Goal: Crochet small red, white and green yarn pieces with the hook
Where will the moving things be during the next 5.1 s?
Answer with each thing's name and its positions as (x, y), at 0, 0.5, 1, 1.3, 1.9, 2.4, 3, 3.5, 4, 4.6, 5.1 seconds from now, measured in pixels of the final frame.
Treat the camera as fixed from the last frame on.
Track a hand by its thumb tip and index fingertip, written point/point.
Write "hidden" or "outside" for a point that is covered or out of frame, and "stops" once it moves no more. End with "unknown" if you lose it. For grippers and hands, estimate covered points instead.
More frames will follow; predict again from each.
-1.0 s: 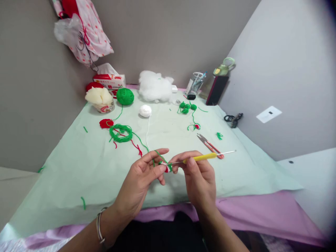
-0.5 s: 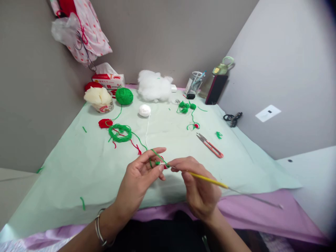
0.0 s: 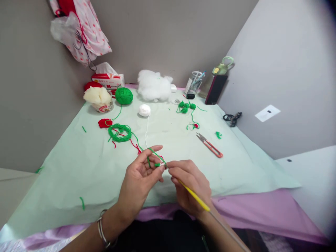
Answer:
yellow-handled crochet hook: (195, 197) (201, 166) (204, 158) (202, 154) (178, 199) (185, 190) (199, 154) (204, 171) (201, 154) (205, 161) (211, 162)
left hand: (168, 163)/(163, 147) (170, 162)/(170, 150) (167, 160)/(167, 149) (167, 162)/(169, 152) (167, 160)/(165, 147) (170, 161)/(169, 148) (168, 160)/(169, 150) (164, 162)/(164, 149) (166, 162)/(166, 148) (170, 161)/(170, 154) (169, 160)/(167, 160)
right hand: (175, 176)/(164, 172) (182, 160)/(173, 160) (186, 157)/(177, 158) (186, 156)/(177, 158) (170, 172)/(160, 167) (172, 167)/(164, 162) (185, 154)/(176, 157) (181, 166)/(172, 163) (187, 154)/(179, 158) (185, 157)/(177, 157) (190, 158)/(181, 160)

